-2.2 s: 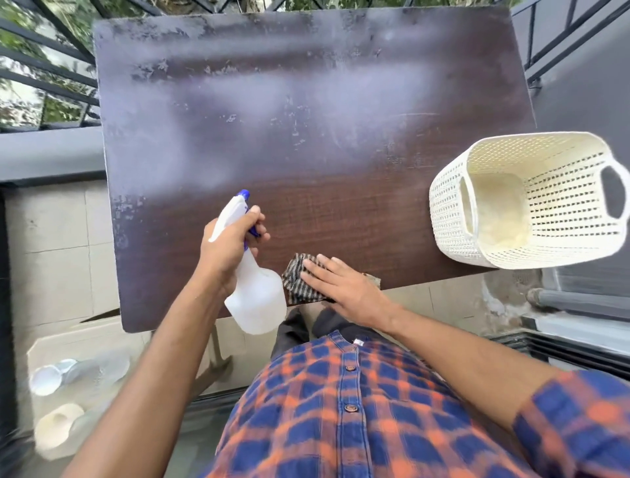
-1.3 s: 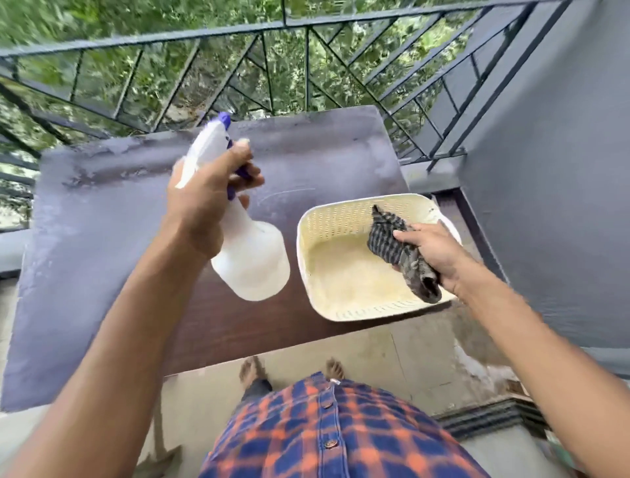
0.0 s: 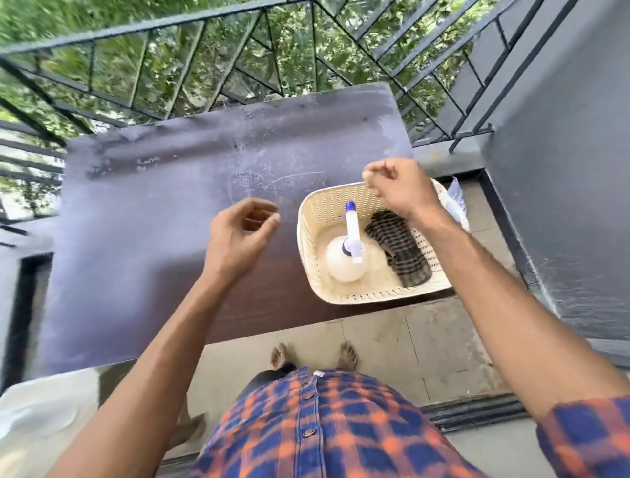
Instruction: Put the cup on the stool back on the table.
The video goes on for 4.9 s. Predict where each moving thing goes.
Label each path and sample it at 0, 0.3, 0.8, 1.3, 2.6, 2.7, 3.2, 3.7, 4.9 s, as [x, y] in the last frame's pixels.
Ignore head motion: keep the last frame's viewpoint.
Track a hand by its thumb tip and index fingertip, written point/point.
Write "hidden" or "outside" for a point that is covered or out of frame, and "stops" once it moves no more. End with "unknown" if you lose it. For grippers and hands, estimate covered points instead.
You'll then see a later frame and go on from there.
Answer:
clear drinking glass: [11, 472] [11, 472] [11, 472] outside outside outside [71, 155] [82, 146] [85, 151]
clear drinking glass: [54, 416] [54, 416] [54, 416] [52, 420] [62, 220] [99, 203] [146, 142] stops
left hand: [278, 218]/[277, 213] [126, 267]/[128, 262] [23, 469]/[25, 464] [46, 475]/outside outside [14, 242]/outside [91, 164]/[67, 145] [95, 152]/[77, 136] outside
right hand: [362, 175]/[363, 175] [184, 192]/[189, 192] outside/[2, 419] [30, 452]/[9, 421] [26, 235]/[23, 185] [68, 215]/[68, 163] [121, 145]/[127, 104] [120, 143]/[133, 104] [17, 360]/[23, 357]

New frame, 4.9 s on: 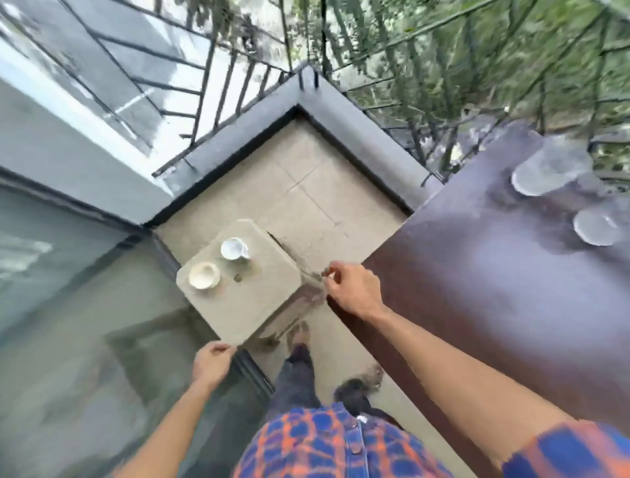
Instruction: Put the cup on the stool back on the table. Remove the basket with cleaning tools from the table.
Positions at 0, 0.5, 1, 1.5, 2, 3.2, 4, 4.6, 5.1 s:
small cream cup: [205, 276] [205, 276] [210, 282] [259, 239] [483, 290] outside outside stops
small white mug: [234, 249] [234, 249] [236, 256] [309, 220] [592, 338] outside outside stops
left hand: [233, 357]/[231, 357] [209, 305]/[181, 293] [219, 289]/[198, 273] [272, 252]/[250, 225] [499, 326]/[483, 276] outside outside outside outside
right hand: [326, 275]/[325, 270] [231, 267]/[232, 239] [228, 269]/[232, 246] [293, 228]/[312, 202] [577, 339]/[619, 325] outside outside outside outside

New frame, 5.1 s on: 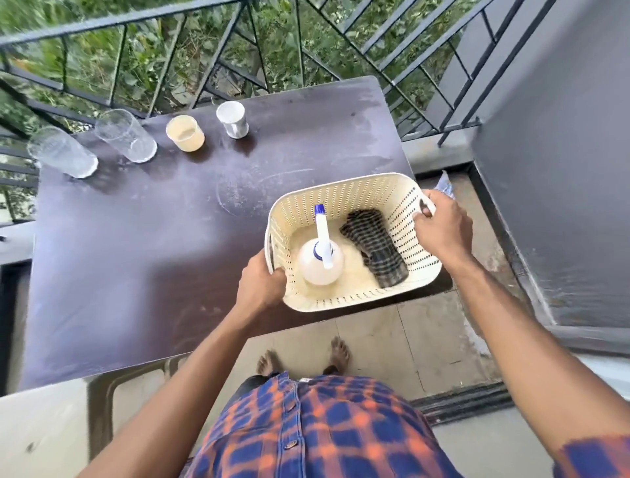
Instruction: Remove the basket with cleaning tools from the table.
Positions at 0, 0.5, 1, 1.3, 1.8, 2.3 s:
white spray bottle with blue nozzle: [322, 254] [95, 296] outside outside outside outside
dark checkered rag: [375, 246] [187, 252] outside outside outside outside
cream perforated plastic basket: [351, 242] [154, 265] outside outside [3, 462] outside
left hand: [277, 273]/[286, 258] [76, 332]/[81, 313] outside outside outside outside
right hand: [421, 217]/[418, 200] [199, 206]/[190, 187] outside outside outside outside

